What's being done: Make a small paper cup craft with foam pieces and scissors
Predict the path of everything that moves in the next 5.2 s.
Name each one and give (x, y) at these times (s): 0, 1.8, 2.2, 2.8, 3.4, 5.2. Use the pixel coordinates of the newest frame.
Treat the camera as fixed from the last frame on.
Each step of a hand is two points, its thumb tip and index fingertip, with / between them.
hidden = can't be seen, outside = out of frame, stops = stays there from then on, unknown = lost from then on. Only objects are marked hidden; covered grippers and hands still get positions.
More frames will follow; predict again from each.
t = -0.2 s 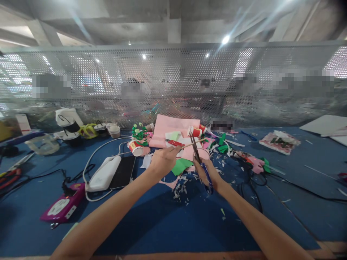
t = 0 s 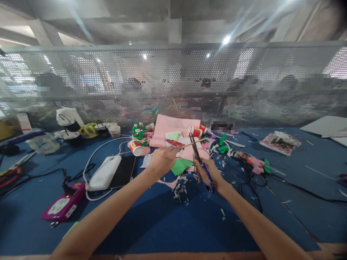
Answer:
left hand: (172, 151)/(180, 146) (180, 151)/(183, 153) (180, 152)/(185, 153) (175, 149)/(182, 149) (174, 151)/(182, 151) (171, 154)/(181, 145)

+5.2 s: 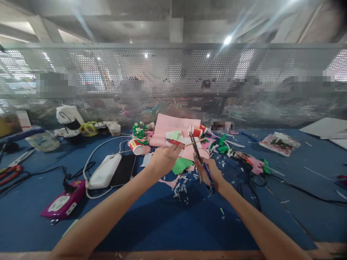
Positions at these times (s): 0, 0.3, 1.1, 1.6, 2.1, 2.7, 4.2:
left hand: (172, 153)/(182, 145) (173, 154)/(183, 148) (174, 155)/(185, 149) (174, 155)/(185, 147) (179, 152)/(184, 155) (173, 152)/(183, 147) (173, 155)/(182, 147)

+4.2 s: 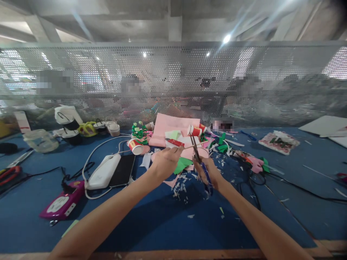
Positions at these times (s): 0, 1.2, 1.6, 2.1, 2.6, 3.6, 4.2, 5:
left hand: (172, 155)/(181, 147) (171, 154)/(181, 145) (172, 155)/(180, 146) (171, 148)/(178, 144) (176, 150)/(182, 147) (174, 154)/(184, 147) stops

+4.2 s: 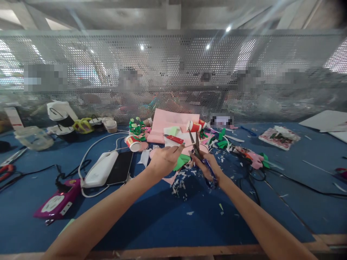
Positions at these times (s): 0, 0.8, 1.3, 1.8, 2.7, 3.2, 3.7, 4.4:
blue-handled scissors: (200, 157) (200, 158) (200, 159) (200, 157) (200, 157) (199, 152) (198, 151) (196, 150)
thin wooden stick: (193, 144) (192, 144) (192, 141) (192, 143) (194, 145) (193, 138) (189, 135) (191, 138)
left hand: (173, 153)/(183, 145) (172, 152)/(181, 145) (173, 147)/(181, 142) (171, 151)/(182, 144) (172, 152)/(184, 145) (174, 144)/(184, 139) (171, 140)/(180, 136) (172, 144)/(181, 140)

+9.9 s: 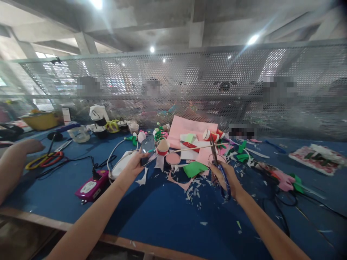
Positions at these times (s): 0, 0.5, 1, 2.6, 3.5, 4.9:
thin wooden stick: (201, 148) (201, 148) (201, 148) (202, 148) (214, 141) (212, 142)
black smartphone: (147, 158) (153, 152) (153, 151) (151, 151) (174, 168) (179, 174)
left hand: (151, 150)/(148, 142) (158, 159)/(147, 140) (157, 159)/(142, 139) (148, 144)/(144, 138) (171, 164)/(167, 151) (184, 189)/(168, 152)
right hand: (207, 164)/(210, 169) (208, 164)/(212, 170) (208, 164)/(211, 170) (207, 164)/(212, 170) (214, 159)/(217, 172) (215, 159)/(213, 170)

